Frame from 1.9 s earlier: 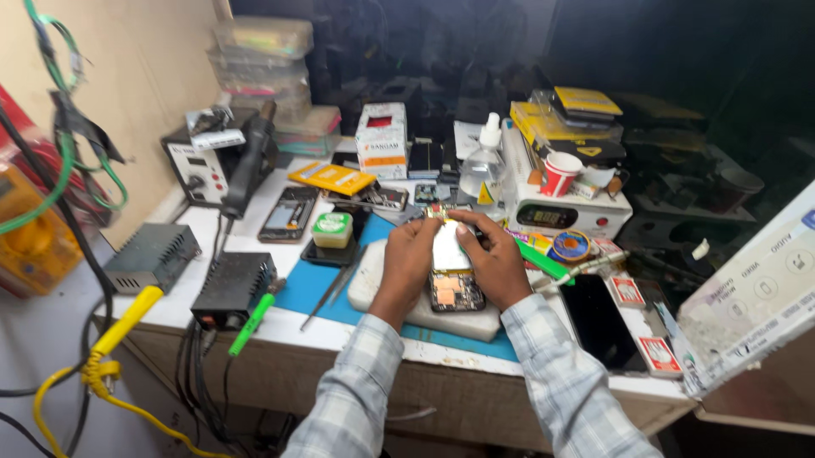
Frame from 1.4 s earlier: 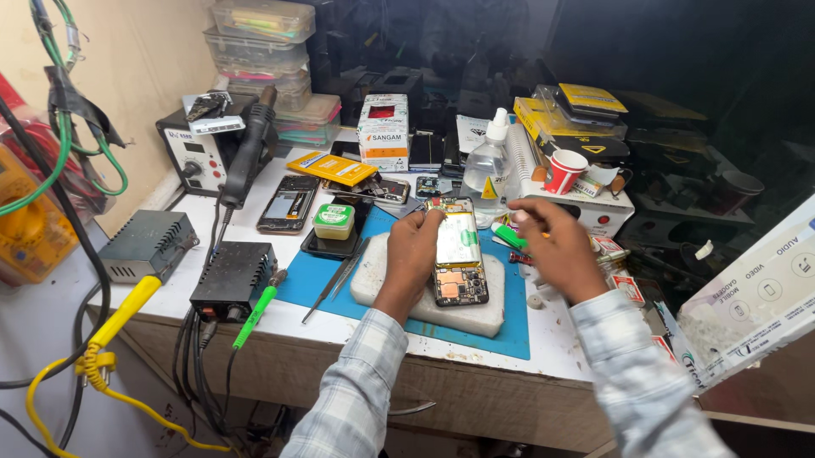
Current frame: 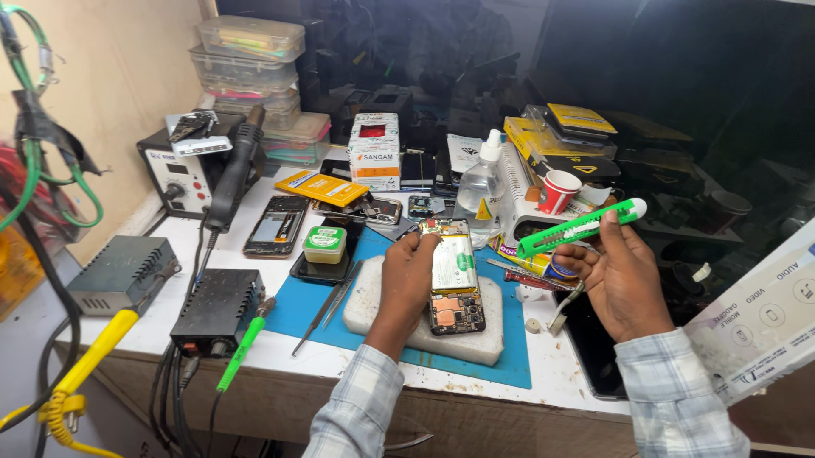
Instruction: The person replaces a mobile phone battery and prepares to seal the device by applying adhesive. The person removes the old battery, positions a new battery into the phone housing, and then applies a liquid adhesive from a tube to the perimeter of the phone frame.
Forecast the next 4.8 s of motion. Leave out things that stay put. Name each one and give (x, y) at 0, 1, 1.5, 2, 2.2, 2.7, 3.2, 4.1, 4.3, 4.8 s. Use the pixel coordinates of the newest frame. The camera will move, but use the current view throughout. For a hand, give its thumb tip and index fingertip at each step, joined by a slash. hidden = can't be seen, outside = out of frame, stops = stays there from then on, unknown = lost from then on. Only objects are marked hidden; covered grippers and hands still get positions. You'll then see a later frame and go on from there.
opened phone with exposed battery: (453, 277) (452, 276) (452, 275) (454, 277) (455, 279) (458, 280) (441, 274) (428, 268) stops
green utility knife: (579, 228) (566, 243) (526, 281) (528, 275) (531, 243) (477, 222) (517, 243) (504, 288) stops
silver tweezers: (514, 268) (514, 268) (514, 268) (514, 268) (514, 268) (514, 268) (514, 268) (519, 234) (520, 227) (528, 238)
left hand: (436, 237)/(448, 243) (436, 236)/(449, 244) (434, 236)/(447, 242) (437, 235)/(449, 241) (441, 237)/(452, 243) (446, 238)/(457, 242) (422, 231)/(436, 238) (399, 234)/(411, 236) (405, 228)/(405, 235) (429, 253)/(418, 220)
right hand: (613, 213)/(584, 217) (582, 244)/(590, 239) (544, 286)/(548, 280) (535, 292)/(533, 273) (539, 258)/(539, 243) (510, 244)/(504, 223) (531, 258)/(538, 247) (523, 274)/(525, 267) (521, 240)/(528, 236) (525, 235)/(525, 230)

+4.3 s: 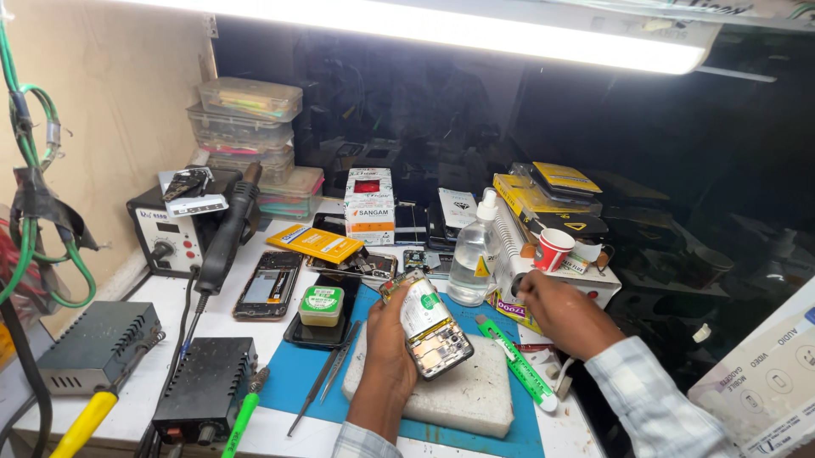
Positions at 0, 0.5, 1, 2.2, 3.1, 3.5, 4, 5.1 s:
opened phone with exposed battery: (428, 324) (424, 326) (445, 315) (451, 319) stops
silver tweezers: (520, 282) (533, 299) (491, 374) (482, 392) (487, 391) (476, 410) (468, 416) (483, 399)
left hand: (405, 286)/(404, 291) (431, 312)/(418, 276) (466, 332)/(427, 280) (477, 333)/(436, 284) stops
right hand: (522, 297)/(528, 292) (531, 298)/(530, 291) (452, 349)/(456, 326) (442, 362)/(445, 344) (446, 364)/(448, 345) (437, 371)/(442, 352) (439, 377)/(442, 354) (444, 362)/(450, 344)

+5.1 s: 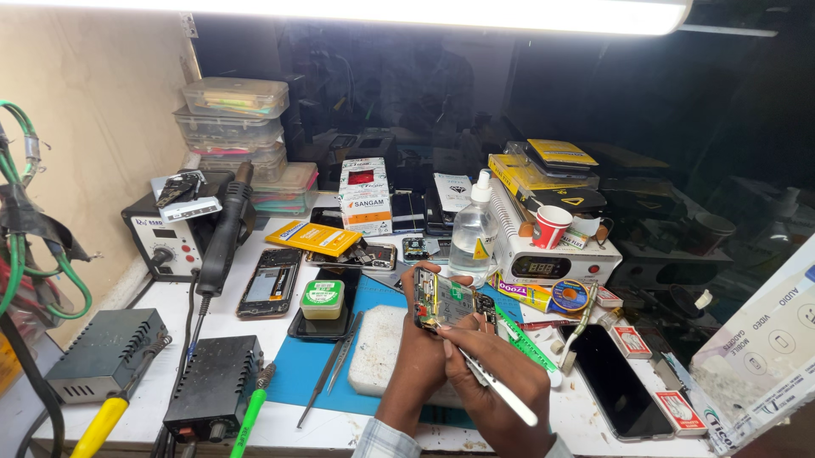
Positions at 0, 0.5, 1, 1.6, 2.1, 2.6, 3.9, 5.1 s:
silver tweezers: (489, 379) (485, 382) (502, 354) (474, 396) (477, 389) (478, 398) (478, 323) (508, 337)
right hand: (448, 346)/(453, 328) (448, 343)/(452, 323) (456, 338)/(457, 321) (446, 359)/(445, 332) (445, 357)/(452, 334) (448, 356)/(452, 336) (456, 322)/(453, 302) (464, 335)/(475, 321)

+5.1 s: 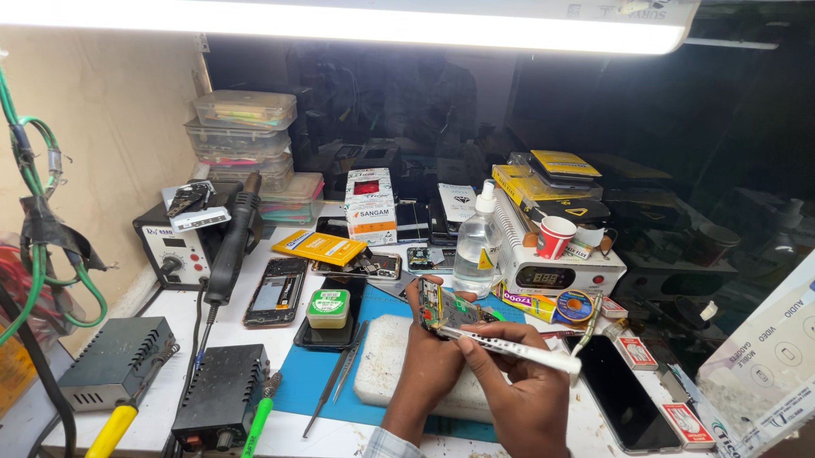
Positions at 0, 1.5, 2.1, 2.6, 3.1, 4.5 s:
opened phone with exposed battery: (456, 313) (459, 316) (460, 316) (462, 317) (461, 317) (448, 360)
silver tweezers: (512, 347) (490, 380) (492, 375) (482, 390) (488, 389) (455, 254)
left hand: (477, 328)/(440, 284) (481, 328)/(440, 285) (481, 328)/(440, 285) (484, 327)/(442, 284) (484, 326)/(440, 284) (436, 318)/(475, 305)
right hand: (468, 346)/(478, 332) (457, 356)/(466, 341) (457, 355)/(471, 341) (450, 363)/(463, 352) (455, 359)/(469, 350) (425, 259)/(429, 259)

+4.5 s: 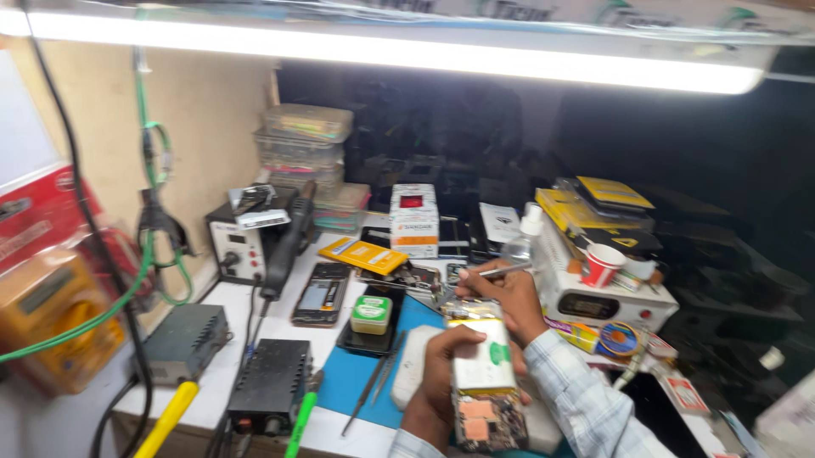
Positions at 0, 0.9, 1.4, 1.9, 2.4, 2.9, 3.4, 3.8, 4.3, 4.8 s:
opened phone with exposed battery: (483, 375) (479, 357) (484, 338) (498, 342) (507, 332) (502, 342) (498, 339) (498, 341) (501, 342) (540, 320)
left hand: (473, 332)/(512, 324) (454, 320)/(480, 295) (461, 306)/(463, 278) (480, 311)/(476, 304) (485, 318)/(488, 306) (419, 298)/(491, 298) (416, 297)/(483, 294) (414, 301)/(476, 296) (416, 301)/(479, 294) (398, 306)/(443, 288)
right hand: (464, 274)/(468, 274) (513, 335)/(512, 323) (516, 317)/(521, 300) (484, 370)/(504, 313) (494, 358)/(512, 310) (491, 355)/(514, 316) (490, 353)/(514, 316) (489, 354)/(513, 319) (490, 355)/(516, 319) (522, 327)/(553, 308)

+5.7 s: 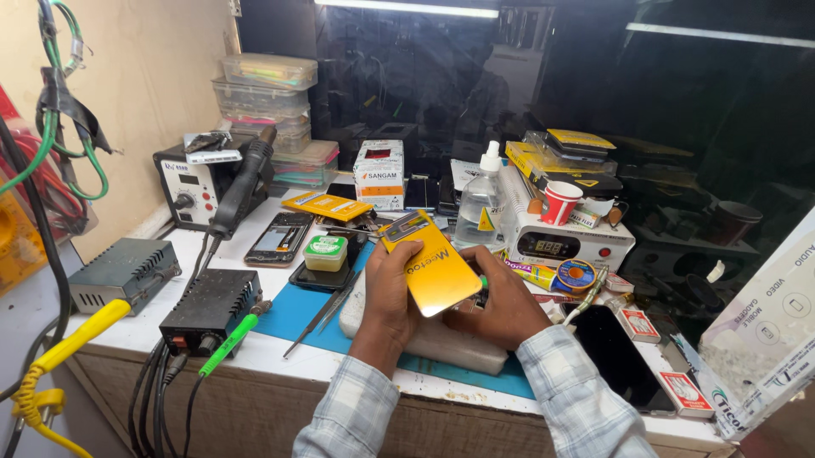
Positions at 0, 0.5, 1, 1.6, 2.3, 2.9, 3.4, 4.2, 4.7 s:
opened phone with exposed battery: (474, 303) (448, 304) (448, 304) (448, 304) (448, 304) (448, 304) (448, 304) (448, 304) (461, 304)
yellow Meetoo screen panel: (430, 262) (426, 238) (469, 249) (529, 237) (468, 269) (460, 215) (430, 210) (324, 193) (330, 199)
left hand: (417, 242)/(418, 228) (427, 237)/(399, 216) (440, 243)/(438, 229) (434, 230)/(440, 232) (443, 246)/(448, 246) (419, 227)/(441, 249) (398, 235)/(423, 295) (382, 229)/(415, 285) (391, 237)/(421, 290)
right hand: (444, 314)/(456, 261) (473, 268)/(463, 259) (543, 220)/(508, 240) (553, 223)/(528, 213) (468, 277)/(458, 247) (490, 258)/(477, 233) (470, 230)/(468, 214) (368, 199)/(371, 213) (456, 320)/(472, 267)

